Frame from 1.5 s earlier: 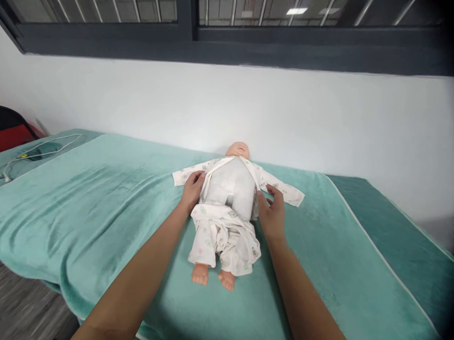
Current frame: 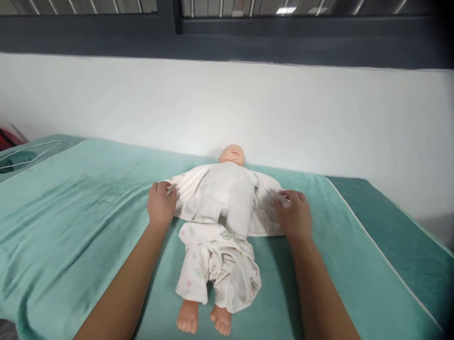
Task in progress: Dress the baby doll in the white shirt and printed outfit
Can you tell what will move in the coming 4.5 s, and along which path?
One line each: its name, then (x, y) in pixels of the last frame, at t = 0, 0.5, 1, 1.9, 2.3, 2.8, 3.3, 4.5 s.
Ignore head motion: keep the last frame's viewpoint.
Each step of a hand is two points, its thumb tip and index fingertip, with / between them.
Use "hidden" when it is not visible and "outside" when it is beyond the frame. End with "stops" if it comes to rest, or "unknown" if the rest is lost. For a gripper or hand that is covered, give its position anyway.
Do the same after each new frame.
printed baby pants: (217, 261) (216, 263) (216, 266) (221, 243) (222, 242) (221, 243) (223, 243) (227, 244)
left hand: (175, 188)/(172, 186) (205, 222)/(204, 223) (196, 241)/(201, 236) (197, 203)/(193, 207) (203, 194)/(200, 199) (202, 213)/(206, 201) (199, 217)/(204, 192) (206, 199)/(211, 190)
right hand: (277, 199)/(278, 195) (228, 243)/(239, 244) (238, 244)/(247, 246) (250, 206)/(255, 211) (248, 200)/(251, 206) (248, 227)/(249, 222) (248, 219)/(253, 217) (244, 204)/(243, 195)

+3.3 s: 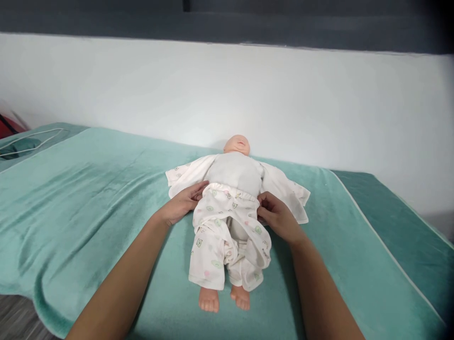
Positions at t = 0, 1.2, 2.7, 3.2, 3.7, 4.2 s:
left hand: (206, 206)/(210, 182) (213, 189)/(218, 179) (206, 188)/(211, 183) (209, 177)/(209, 179) (213, 178)/(213, 178) (207, 165)/(207, 167)
right hand: (254, 208)/(259, 206) (250, 194)/(249, 186) (252, 199)/(258, 195) (251, 187)/(254, 192) (245, 196)/(253, 198) (248, 171)/(253, 177)

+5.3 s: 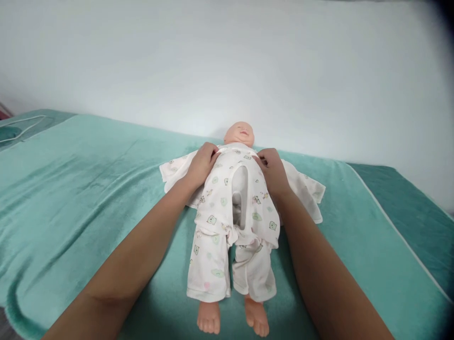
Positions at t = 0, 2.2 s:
left hand: (220, 152)/(218, 155) (219, 183)/(213, 164)

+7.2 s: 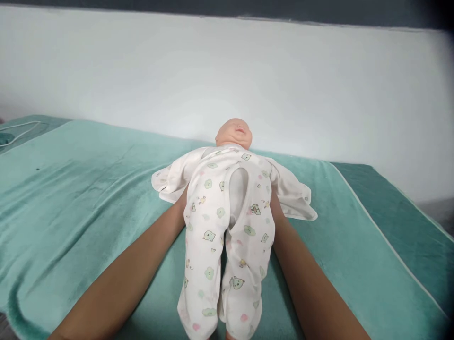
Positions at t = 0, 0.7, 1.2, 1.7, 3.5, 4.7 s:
baby doll: (234, 185) (233, 184) (233, 184) (233, 184) (227, 195) (227, 195)

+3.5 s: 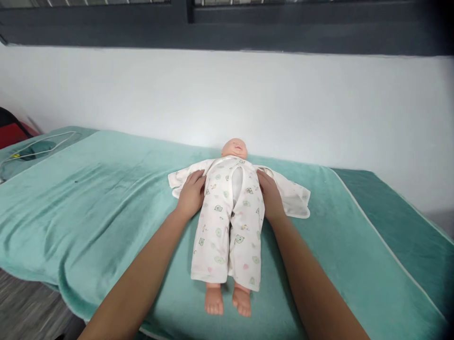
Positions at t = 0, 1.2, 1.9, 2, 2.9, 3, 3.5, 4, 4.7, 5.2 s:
white long-sleeved baby shirt: (285, 189) (285, 189) (285, 189) (285, 189) (285, 189) (285, 189) (285, 189) (277, 196) (278, 200) (273, 200)
printed baby pants: (230, 221) (226, 226) (230, 249) stops
left hand: (205, 185)/(212, 177) (190, 284)/(191, 284) (182, 265)/(187, 268) (187, 264)/(192, 267) (187, 237)/(193, 229) (194, 221)/(199, 209) (218, 208)/(221, 197) (212, 201)/(213, 200) (202, 216)/(201, 222) (184, 201)/(186, 199)
right hand: (253, 184)/(249, 173) (224, 289)/(215, 296) (258, 293)/(252, 276) (252, 291)/(249, 276) (270, 265)/(264, 268) (268, 234)/(260, 225) (251, 215)/(246, 217) (247, 225)/(240, 217) (259, 228)/(255, 234) (291, 211)/(296, 215)

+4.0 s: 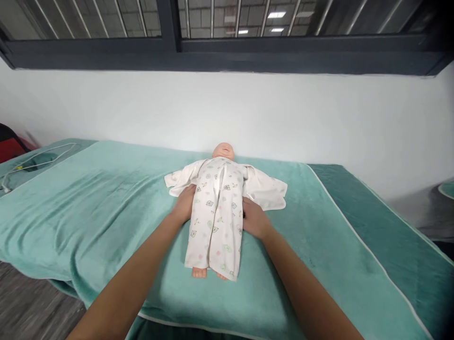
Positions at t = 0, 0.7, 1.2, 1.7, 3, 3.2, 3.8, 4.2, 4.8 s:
white long-sleeved baby shirt: (255, 185) (255, 187) (254, 189) (227, 177) (216, 184) (213, 177) (217, 175) (222, 178) (220, 183)
left hand: (204, 196)/(205, 195) (196, 208)/(195, 213) (179, 197)/(181, 195) (177, 195)/(173, 189) (189, 179)/(192, 180) (213, 187)/(219, 186) (213, 200)/(226, 194) (214, 206)/(220, 199) (212, 160)/(215, 161)
right hand: (234, 213)/(228, 207) (243, 214)/(240, 219) (271, 200)/(276, 203) (224, 203)/(212, 203) (217, 162)/(215, 156) (211, 154)/(214, 156) (221, 157)/(220, 158) (227, 161)/(226, 159) (220, 161)/(226, 162)

